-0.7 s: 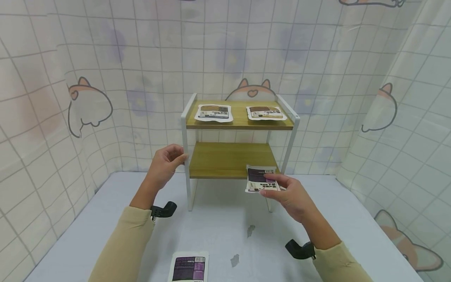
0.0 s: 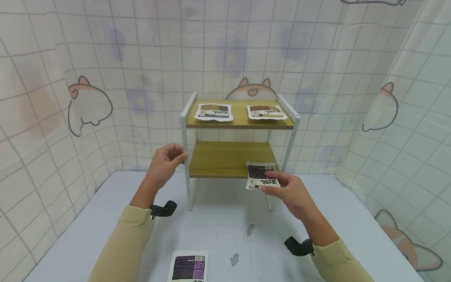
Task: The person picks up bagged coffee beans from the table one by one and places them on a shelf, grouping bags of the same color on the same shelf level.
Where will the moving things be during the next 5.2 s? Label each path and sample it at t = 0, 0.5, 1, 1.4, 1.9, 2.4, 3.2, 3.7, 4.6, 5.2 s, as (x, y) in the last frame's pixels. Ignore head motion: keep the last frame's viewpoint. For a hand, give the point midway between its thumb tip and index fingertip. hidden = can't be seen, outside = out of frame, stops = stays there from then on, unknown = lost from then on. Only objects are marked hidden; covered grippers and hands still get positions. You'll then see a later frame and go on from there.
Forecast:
purple and white coffee bean bag: (262, 176) (263, 173) (263, 171) (262, 168) (261, 167) (259, 167) (258, 165) (257, 163) stops
right hand: (261, 179) (262, 177) (262, 176) (263, 174) (261, 173) (259, 174) (259, 171) (258, 169) stops

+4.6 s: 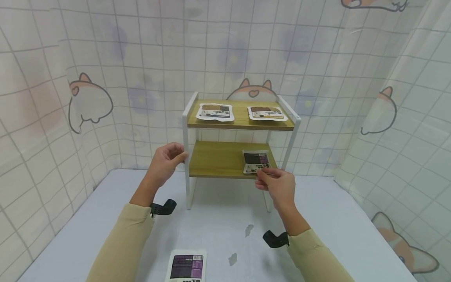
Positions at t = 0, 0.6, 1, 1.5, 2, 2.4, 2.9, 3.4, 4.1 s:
right hand: (257, 169) (255, 171) (253, 175) (240, 193) (223, 211) (211, 230) (199, 250) (195, 259) (191, 259)

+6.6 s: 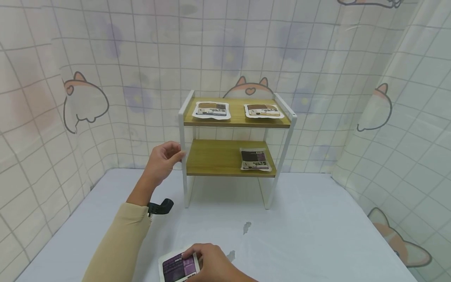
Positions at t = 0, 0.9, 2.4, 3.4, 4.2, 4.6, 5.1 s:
purple and white coffee bean bag: (181, 271) (181, 271) (181, 265) (185, 255) (194, 229) (198, 218) (202, 203)
right hand: (186, 265) (186, 268) (186, 264) (190, 254) (200, 227) (203, 216) (206, 202)

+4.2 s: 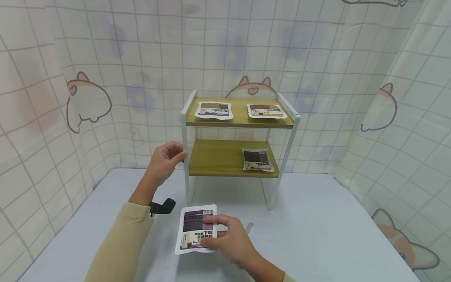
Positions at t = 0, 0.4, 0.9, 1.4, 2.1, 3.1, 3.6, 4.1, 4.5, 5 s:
purple and white coffee bean bag: (197, 230) (200, 218) (204, 203) (207, 192) (208, 181) (209, 174) stops
right hand: (202, 228) (205, 216) (209, 202) (212, 191) (213, 181) (213, 174) (214, 172) (214, 171) (211, 175) (211, 177)

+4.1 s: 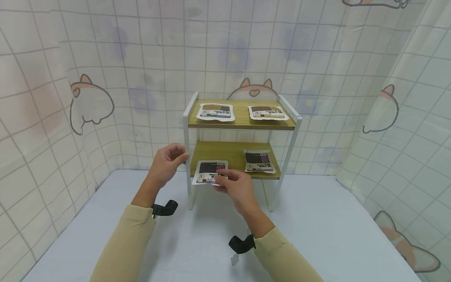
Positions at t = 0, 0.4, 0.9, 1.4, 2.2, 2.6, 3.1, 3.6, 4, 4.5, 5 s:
purple and white coffee bean bag: (211, 173) (211, 172) (211, 172) (212, 170) (213, 166) (213, 164) stops

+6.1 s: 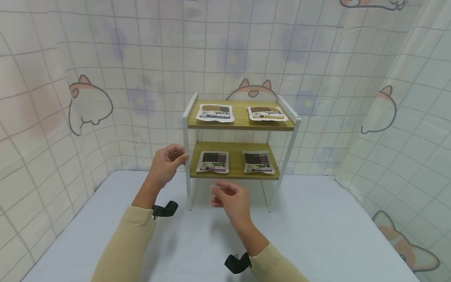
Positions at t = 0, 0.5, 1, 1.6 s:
right hand: (213, 184) (215, 188) (220, 190) (235, 188)

